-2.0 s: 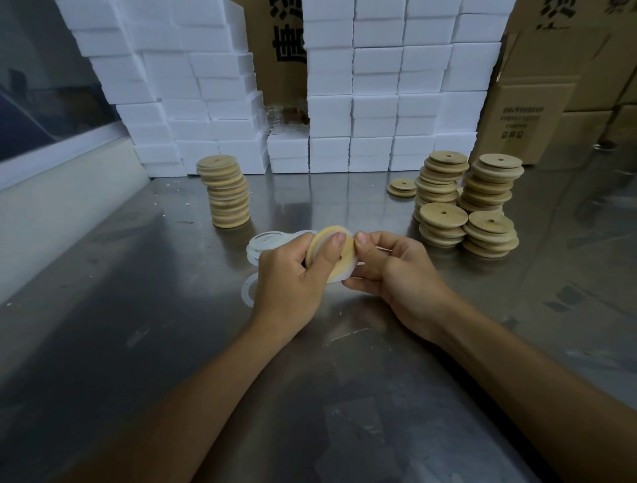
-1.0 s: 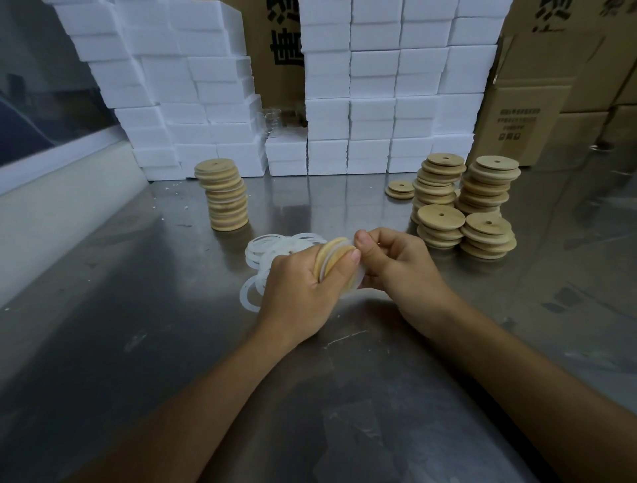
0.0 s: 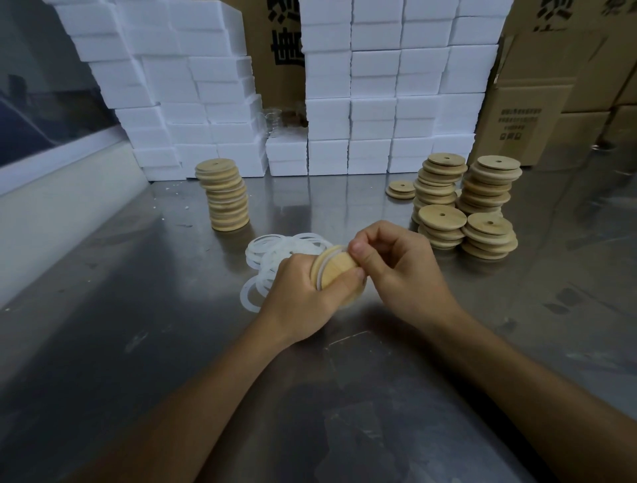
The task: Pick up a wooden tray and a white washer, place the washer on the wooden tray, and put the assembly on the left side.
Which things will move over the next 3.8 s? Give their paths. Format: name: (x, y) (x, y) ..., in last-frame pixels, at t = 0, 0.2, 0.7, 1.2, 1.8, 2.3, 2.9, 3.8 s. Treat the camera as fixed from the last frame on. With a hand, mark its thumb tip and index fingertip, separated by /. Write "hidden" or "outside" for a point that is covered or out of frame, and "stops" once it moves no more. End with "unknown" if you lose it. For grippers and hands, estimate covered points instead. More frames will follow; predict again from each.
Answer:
round wooden disc: (336, 272) (334, 263) (327, 253) (326, 248) (342, 240) (321, 235) (217, 235) (220, 239)
white ring washer: (338, 273) (337, 265) (330, 254) (328, 251) (340, 236) (322, 234) hidden hidden
left hand: (357, 267)/(356, 266) (354, 255)/(347, 265) (344, 239)/(340, 258) (347, 235)/(338, 254) (321, 243)/(323, 254) (284, 238)/(294, 253) (206, 251)/(208, 245) (298, 258)/(293, 256)
right hand: (352, 245)/(349, 253) (357, 244)/(352, 258) (350, 252)/(346, 260) (350, 252)/(351, 258) (363, 237)/(364, 235) (346, 248)/(351, 258) (344, 252)/(350, 263) (420, 242)/(427, 213)

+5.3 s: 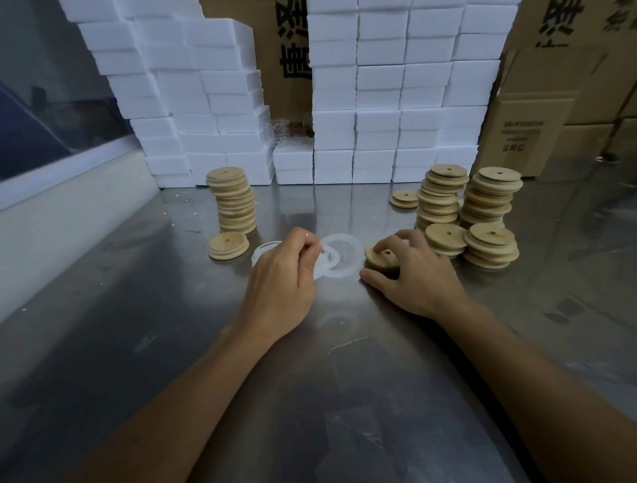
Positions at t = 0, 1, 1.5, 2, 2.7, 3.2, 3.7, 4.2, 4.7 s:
round wooden disc: (383, 258) (350, 257) (352, 275) (357, 269) (348, 269) (345, 269) (340, 269) stops
white ring washer: (340, 255) (351, 263) (353, 267) (360, 269) (349, 269) (346, 267) (342, 268) (341, 274) (341, 276)
left hand: (314, 242)/(316, 250) (329, 255)/(331, 263) (330, 256)/(330, 267) (327, 243)/(324, 279) (339, 257)/(333, 256) (331, 253)/(327, 258) (322, 252)/(323, 258) (325, 253)/(324, 259) (328, 261)/(330, 248)
right hand: (360, 271)/(375, 250) (362, 242)/(348, 236) (348, 252)/(341, 250) (357, 246)/(346, 239) (356, 250)/(350, 245) (356, 247)/(358, 254) (351, 249)/(353, 257) (351, 256)/(355, 262) (350, 264)/(354, 265)

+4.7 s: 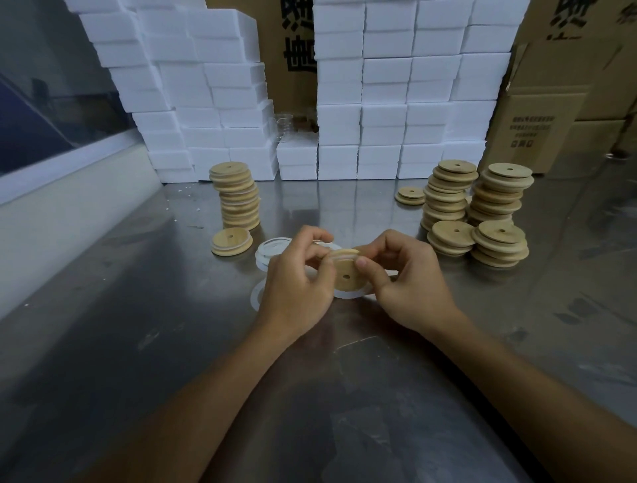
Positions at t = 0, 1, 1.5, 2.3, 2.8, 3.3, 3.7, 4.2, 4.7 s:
round wooden disc: (345, 271) (351, 263) (339, 256) (349, 279) (352, 275) (348, 271) (350, 277) stops
white ring washer: (347, 274) (352, 267) (340, 259) (353, 281) (357, 277) (353, 273) stops
left hand: (334, 259)/(336, 245) (355, 253)/(343, 281) (341, 240)/(335, 275) (363, 273)/(339, 305) (363, 265)/(346, 294) (363, 266)/(346, 293) (364, 273)/(339, 300) (360, 264)/(346, 283) (361, 263)/(345, 286)
right hand: (356, 262)/(361, 263) (371, 245)/(367, 257) (360, 242)/(355, 262) (353, 254)/(355, 261) (368, 244)/(362, 255) (366, 246)/(361, 260) (355, 248)/(360, 255) (365, 243)/(362, 255) (372, 247)/(361, 260)

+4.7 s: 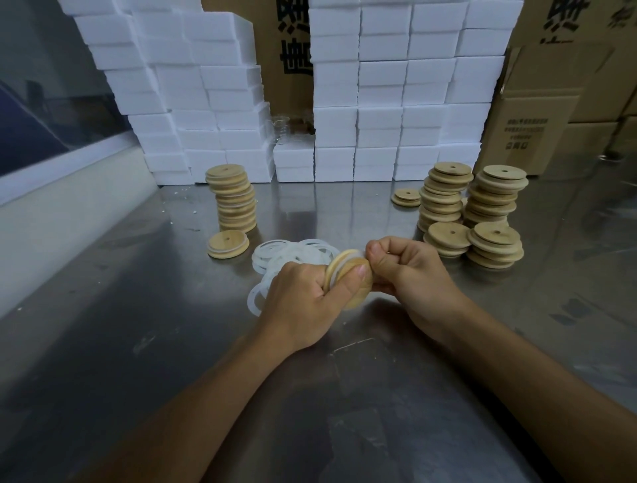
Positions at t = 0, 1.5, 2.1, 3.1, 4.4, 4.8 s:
round wooden disc: (348, 277) (346, 278) (354, 266) (343, 247) (359, 260) (351, 263)
white ring washer: (349, 276) (345, 274) hidden (342, 244) hidden hidden
left hand: (357, 265)/(341, 288) (356, 261)/(343, 283) (332, 256)/(335, 245) (313, 252)/(317, 258) (340, 255)/(338, 255) (317, 258)/(321, 262)
right hand: (368, 249)/(357, 262) (362, 249)/(358, 265) (361, 257)/(360, 254) (357, 251)/(368, 250) (367, 250)/(363, 247) (364, 244)/(363, 239)

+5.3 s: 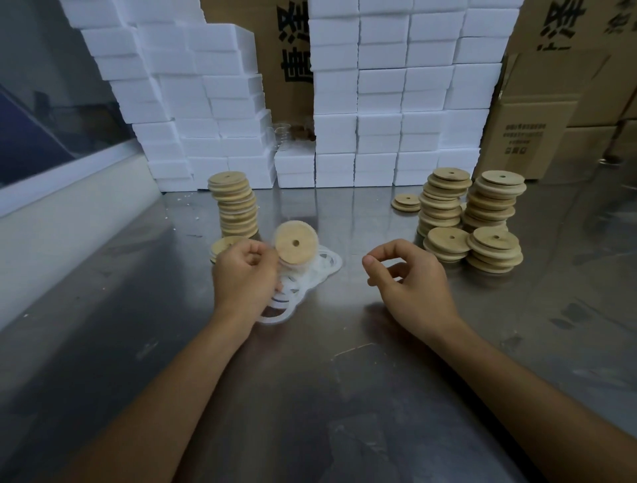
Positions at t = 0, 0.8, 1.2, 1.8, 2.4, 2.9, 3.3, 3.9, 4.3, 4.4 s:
round wooden disc: (296, 243) (223, 241) stops
round wooden disc: (448, 240) (448, 240) (448, 240) (442, 243) (435, 229) (386, 247) (357, 269) (354, 274) (345, 274) (342, 274)
white ring washer: hidden hidden hidden hidden hidden (281, 293) (343, 281) (350, 277) stops
left hand: (267, 254)/(274, 259) (217, 248)/(219, 251) (221, 251)/(223, 254) (313, 283)/(301, 272) (282, 297)/(286, 268) (266, 279)/(285, 267) (325, 268)/(329, 258) (344, 266)/(333, 252) (341, 265)/(340, 240) (339, 261)/(342, 240)
right hand: (366, 256)/(368, 260) (365, 258)/(368, 266) (376, 252)/(379, 257) (425, 261)/(440, 245) (434, 234)/(439, 230) (405, 236)/(400, 236) (364, 246)/(362, 262) (353, 257)/(357, 264) (359, 252)/(359, 261) (360, 255)/(357, 263)

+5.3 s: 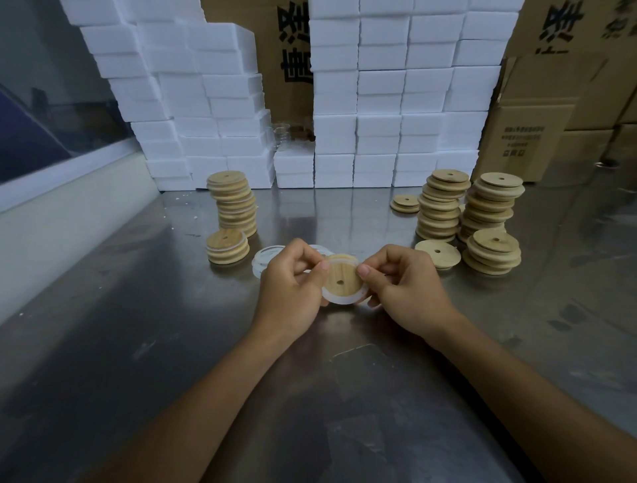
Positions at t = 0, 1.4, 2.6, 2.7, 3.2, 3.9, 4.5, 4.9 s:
round wooden disc: (341, 278) (341, 286) (336, 268) (337, 276) (343, 286) (340, 279) (336, 293) (338, 288)
white ring washer: (343, 280) (349, 292) (342, 272) (342, 278) (349, 292) (345, 284) (341, 296) (341, 290)
left hand: (322, 262)/(320, 269) (355, 278)/(334, 312) (352, 266)/(344, 288) (356, 275)/(349, 290) (364, 286)/(340, 308) (357, 275)/(345, 290) (354, 274)/(344, 294) (348, 266)/(344, 284)
right hand: (358, 269)/(361, 274) (352, 264)/(348, 267) (355, 259)/(358, 267) (354, 262)/(356, 269) (355, 258)/(353, 270) stops

